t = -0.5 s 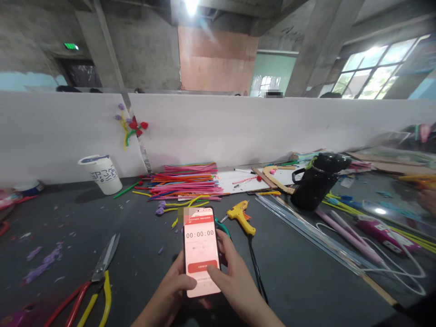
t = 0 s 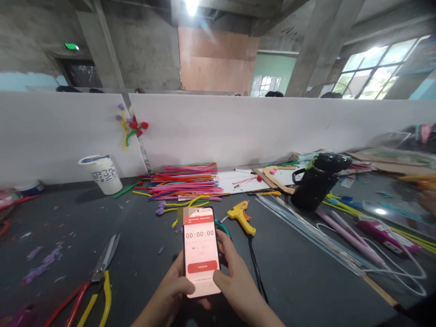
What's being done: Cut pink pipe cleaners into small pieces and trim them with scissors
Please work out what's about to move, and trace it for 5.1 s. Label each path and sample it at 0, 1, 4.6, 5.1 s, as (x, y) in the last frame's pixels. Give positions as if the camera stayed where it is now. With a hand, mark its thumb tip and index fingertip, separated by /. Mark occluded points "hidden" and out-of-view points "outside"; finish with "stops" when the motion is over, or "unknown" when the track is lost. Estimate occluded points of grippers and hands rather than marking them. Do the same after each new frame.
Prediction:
smartphone: (202, 253) (202, 252) (229, 186) (229, 186)
yellow pipe cleaner with small purple tip: hidden hidden (175, 258) (174, 312)
left hand: (194, 294)/(203, 242) (195, 292)/(203, 243) (147, 306)/(164, 286) unknown
right hand: (215, 273)/(209, 232) (216, 274)/(210, 232) (152, 307)/(150, 305) outside

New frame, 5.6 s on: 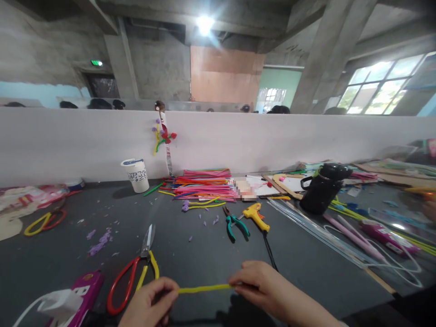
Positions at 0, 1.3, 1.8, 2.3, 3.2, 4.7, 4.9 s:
yellow pipe cleaner with small purple tip: (204, 289) (197, 246) (192, 257) (188, 257) (193, 261) (191, 255) (190, 256)
teal-handled pliers: (233, 222) (230, 217) (225, 222) (214, 235) stops
yellow hot glue gun: (254, 213) (254, 213) (254, 213) (252, 212) (226, 220) (238, 239) (237, 239)
left hand: (181, 283)/(179, 288) (207, 225)/(209, 226) (204, 232)/(202, 233) (198, 227)/(201, 232) (208, 234)/(210, 243) (199, 231)/(200, 238) (199, 230)/(198, 237)
right hand: (238, 286)/(228, 288) (226, 228)/(233, 217) (233, 239)/(225, 220) (248, 220)/(248, 214) (218, 229)/(216, 227) (225, 242)/(220, 240) (224, 243)/(220, 244)

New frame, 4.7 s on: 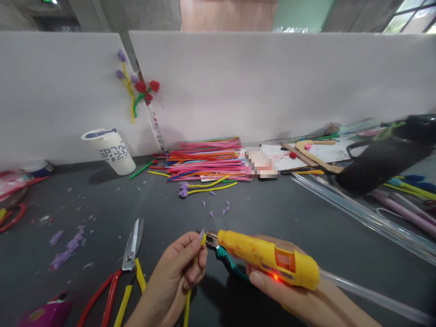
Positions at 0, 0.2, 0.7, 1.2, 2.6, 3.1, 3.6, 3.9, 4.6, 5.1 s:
yellow pipe cleaner with small purple tip: (189, 292) (187, 293) (186, 296) (187, 295) (187, 293) (185, 288) (187, 282) stops
yellow hot glue gun: (272, 260) (271, 261) (271, 263) (272, 263) (269, 263) (276, 233) (235, 236) (233, 229) (248, 218) (247, 221)
left hand: (201, 241)/(202, 254) (200, 239)/(200, 252) (199, 240)/(198, 256) (199, 241)/(197, 258) (199, 240)/(198, 256) (197, 235)/(199, 250) (196, 233)/(200, 242) (190, 230)/(194, 240) (195, 233)/(199, 239) (199, 236)/(201, 240)
right hand: (252, 274)/(241, 264) (251, 277)/(242, 275) (249, 277)/(240, 270) (250, 278)/(245, 261) (247, 275)/(246, 288) (252, 244)/(254, 246) (236, 248)/(239, 244) (239, 243)/(239, 243) (262, 229)/(255, 226) (258, 231)/(256, 224)

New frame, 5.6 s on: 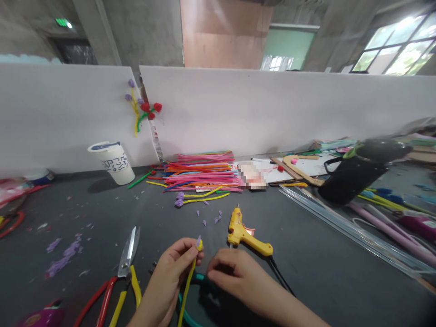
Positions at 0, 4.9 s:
right hand: (211, 273)/(208, 278) (261, 244)/(254, 235)

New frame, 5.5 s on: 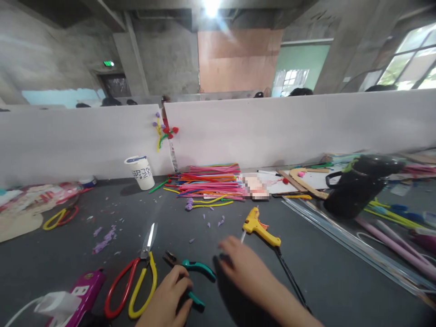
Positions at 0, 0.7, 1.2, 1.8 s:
teal-handled pliers: (185, 272) (187, 259) stops
left hand: (186, 300)/(195, 295) (185, 235)/(191, 238) (186, 240)/(192, 243) (187, 240)/(193, 244)
right hand: (232, 256)/(226, 250) (213, 206)/(213, 201) unknown

